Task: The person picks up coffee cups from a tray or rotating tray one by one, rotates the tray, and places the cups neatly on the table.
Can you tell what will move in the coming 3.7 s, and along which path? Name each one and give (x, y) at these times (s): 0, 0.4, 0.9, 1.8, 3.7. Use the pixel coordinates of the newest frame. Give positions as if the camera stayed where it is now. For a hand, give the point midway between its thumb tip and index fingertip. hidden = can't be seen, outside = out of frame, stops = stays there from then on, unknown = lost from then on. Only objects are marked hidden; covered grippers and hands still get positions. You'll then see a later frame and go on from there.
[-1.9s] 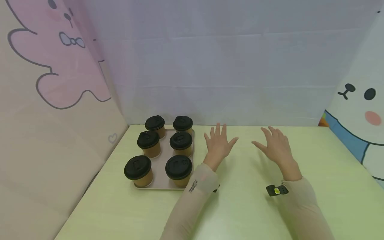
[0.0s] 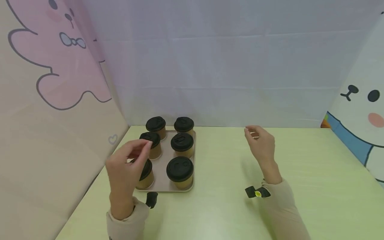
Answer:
left hand: (148, 144) (107, 138) (124, 148) unknown
right hand: (246, 128) (244, 129) (238, 131) (207, 139) (200, 144)

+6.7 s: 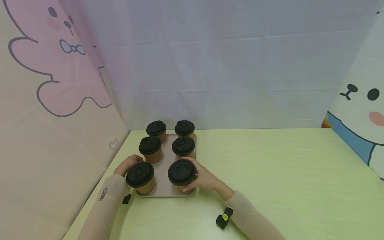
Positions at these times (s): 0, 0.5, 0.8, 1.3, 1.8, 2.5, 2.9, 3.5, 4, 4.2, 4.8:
brown paper coffee cup with black lid: (182, 175) (182, 176) (181, 175) (182, 175) (181, 175) (181, 177) (181, 175) (185, 171) (190, 165) (194, 161) (202, 155)
right hand: (183, 172) (182, 173) (182, 173) (182, 173) (181, 174) (181, 175) (182, 172) (185, 168) (191, 162) (194, 159) (201, 152)

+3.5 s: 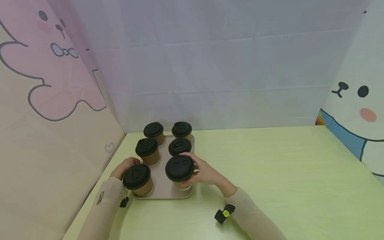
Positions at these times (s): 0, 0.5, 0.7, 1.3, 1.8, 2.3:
brown paper coffee cup with black lid: (181, 172) (186, 166) (190, 162) (197, 155) (207, 148) (231, 139)
right hand: (181, 169) (187, 163) (190, 159) (197, 152) (208, 146) (232, 137)

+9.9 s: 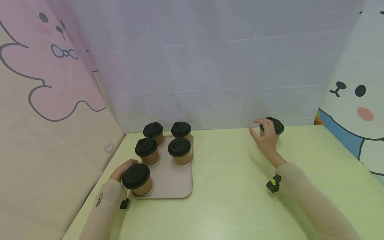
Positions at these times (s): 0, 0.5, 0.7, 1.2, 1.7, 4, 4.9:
right hand: (252, 125) (232, 134) (224, 138) (201, 147) (177, 156) (157, 175) (146, 173)

